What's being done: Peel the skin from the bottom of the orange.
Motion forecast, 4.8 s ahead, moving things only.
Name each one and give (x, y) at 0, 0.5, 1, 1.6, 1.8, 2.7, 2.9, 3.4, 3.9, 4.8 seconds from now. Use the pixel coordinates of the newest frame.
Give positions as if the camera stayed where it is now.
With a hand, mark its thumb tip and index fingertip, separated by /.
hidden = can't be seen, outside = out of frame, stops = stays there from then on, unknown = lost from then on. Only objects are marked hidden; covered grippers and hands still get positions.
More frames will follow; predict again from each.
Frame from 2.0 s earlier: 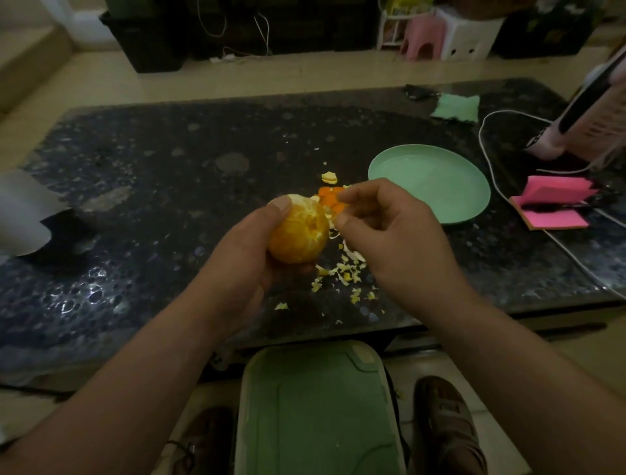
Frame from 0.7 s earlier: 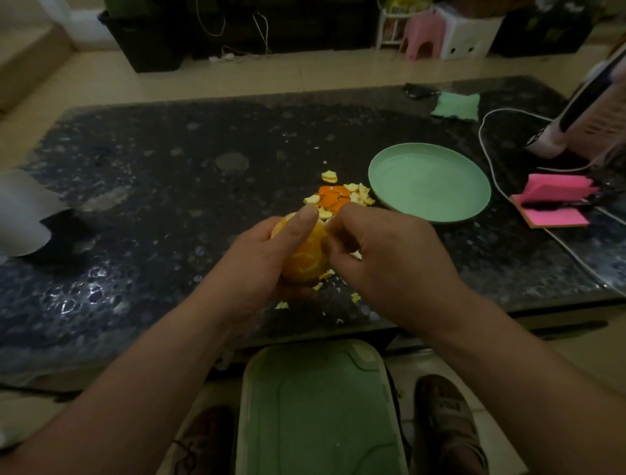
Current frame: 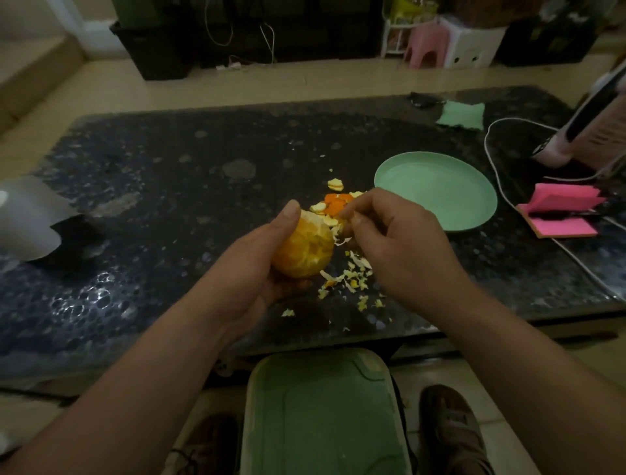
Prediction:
left hand: (297, 209)/(309, 226) (297, 207)/(310, 231) (282, 208)/(299, 224) (304, 203)/(299, 230) (305, 205)/(299, 225) (308, 199)/(312, 231) (301, 207)/(317, 228) (295, 205)/(314, 225) (309, 218)/(312, 231) (303, 219)/(312, 225)
right hand: (356, 218)/(344, 220) (321, 242)/(330, 244) (348, 222)/(347, 220) (318, 243)/(323, 240) (322, 237)/(325, 241) (340, 220)/(344, 226) (353, 211)/(355, 222) (331, 229)/(328, 219) (326, 242)/(329, 243) (346, 214)/(343, 228)

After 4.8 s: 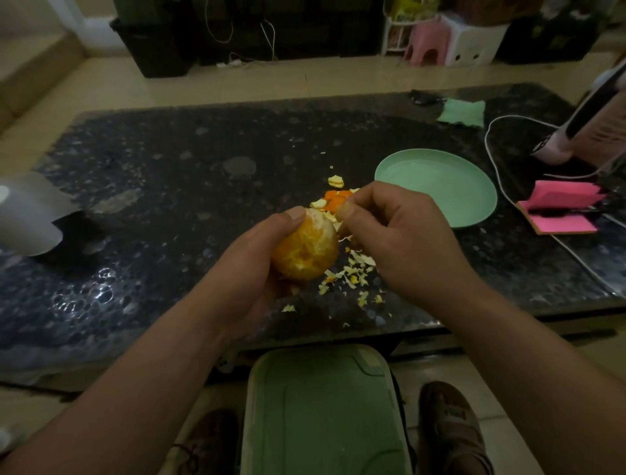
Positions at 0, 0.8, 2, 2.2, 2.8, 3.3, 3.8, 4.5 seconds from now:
left hand: (304, 214)/(313, 220) (288, 221)/(310, 221) (292, 223)/(303, 219) (301, 228)/(306, 225) (302, 227)/(305, 219) (300, 227)/(303, 229) (308, 230)/(308, 234) (292, 222)/(299, 223)
right hand: (346, 209)/(343, 223) (328, 232)/(327, 226) (326, 232)/(326, 221) (328, 237)/(329, 234) (375, 214)/(367, 227) (329, 235)/(328, 234) (336, 235)/(340, 239) (331, 233)/(333, 236)

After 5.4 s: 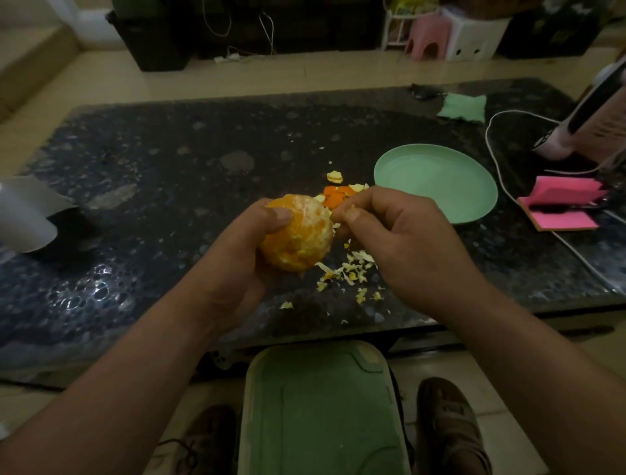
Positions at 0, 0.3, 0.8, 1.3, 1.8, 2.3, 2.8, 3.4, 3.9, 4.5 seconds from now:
left hand: (280, 218)/(298, 210) (281, 212)/(290, 204) (283, 211)/(295, 207) (302, 217)/(295, 207) (302, 216)/(300, 213) (286, 208)/(303, 201) (307, 220)/(301, 215) (299, 217)/(310, 212) (277, 199)/(309, 198) (297, 204)/(319, 204)
right hand: (353, 214)/(338, 223) (368, 207)/(366, 235) (332, 223)/(334, 228) (330, 229)/(330, 236) (336, 233)/(340, 242) (353, 220)/(344, 224) (343, 227)/(343, 232) (348, 225)/(350, 230) (364, 212)/(357, 220) (345, 221)/(343, 212)

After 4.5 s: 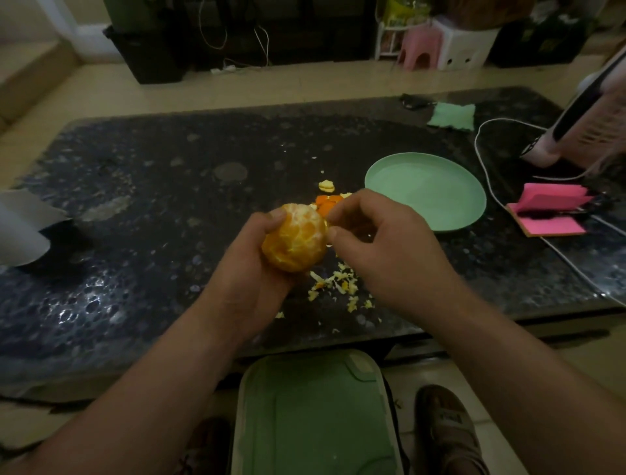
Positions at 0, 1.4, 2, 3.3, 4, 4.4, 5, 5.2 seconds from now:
left hand: (285, 215)/(308, 214) (289, 225)/(302, 217) (303, 222)/(302, 226) (269, 216)/(294, 213) (289, 224)/(286, 223) (274, 217)/(292, 215) (282, 226)/(286, 224) (283, 225)/(289, 225)
right hand: (332, 231)/(330, 223) (362, 223)/(353, 227) (323, 240)/(326, 236) (320, 237)/(324, 234) (322, 240)/(326, 249) (328, 239)/(324, 239) (320, 244)/(330, 250) (324, 242)/(333, 247)

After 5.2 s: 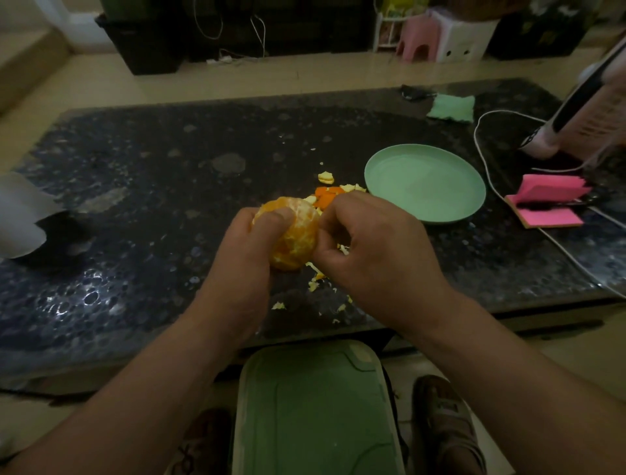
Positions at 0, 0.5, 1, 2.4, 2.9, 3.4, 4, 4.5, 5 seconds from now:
peeled orange: (287, 233) (281, 229) (279, 226) (293, 225) (284, 223) (286, 216) (279, 221) (291, 224) (289, 223)
left hand: (284, 214)/(289, 215) (267, 206)/(287, 203) (260, 200)/(294, 208) (280, 203)/(302, 210) (270, 201)/(292, 209) (284, 202)/(297, 206) (264, 197)/(290, 213) (280, 201)/(305, 211) (295, 205)/(298, 209)
right hand: (326, 232)/(334, 237) (339, 216)/(337, 225) (330, 223)/(329, 225) (312, 236)/(314, 214) (330, 215)/(333, 221) (317, 229)/(322, 224) (317, 226)/(324, 237) (317, 220)/(321, 212) (319, 222)/(322, 224)

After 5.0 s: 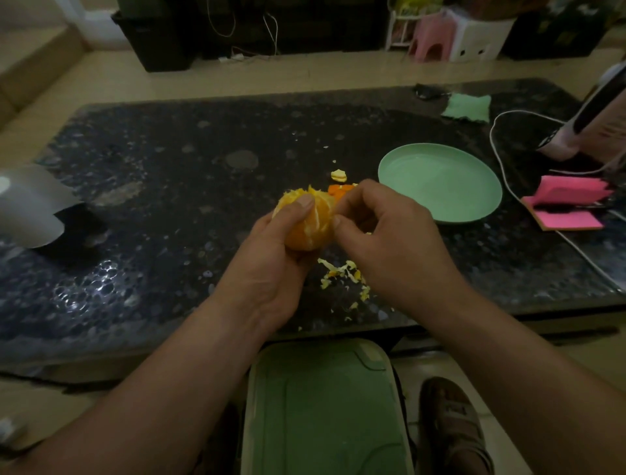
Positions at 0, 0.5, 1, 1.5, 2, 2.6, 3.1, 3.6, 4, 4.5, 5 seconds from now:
peeled orange: (305, 219) (295, 213) (297, 209) (298, 210) (281, 216) (293, 213) (289, 224) (310, 231) (293, 226) stops
left hand: (312, 201)/(312, 205) (317, 199)/(296, 199) (327, 207)/(291, 188) (315, 198)/(297, 193) (258, 193)/(306, 212) (285, 194)/(305, 198) (275, 198)/(296, 210) (300, 204)/(337, 227) (286, 200)/(317, 214) (301, 210)/(319, 217) (302, 211)/(317, 216)
right hand: (336, 219)/(339, 221) (319, 230)/(326, 228) (326, 221)/(334, 235) (332, 224)/(337, 235) (343, 224)/(340, 224) (318, 221)/(319, 236) (347, 231)/(350, 235) (337, 211)/(331, 188) (329, 228)/(334, 218) (327, 235)/(333, 234) (330, 231)/(339, 239)

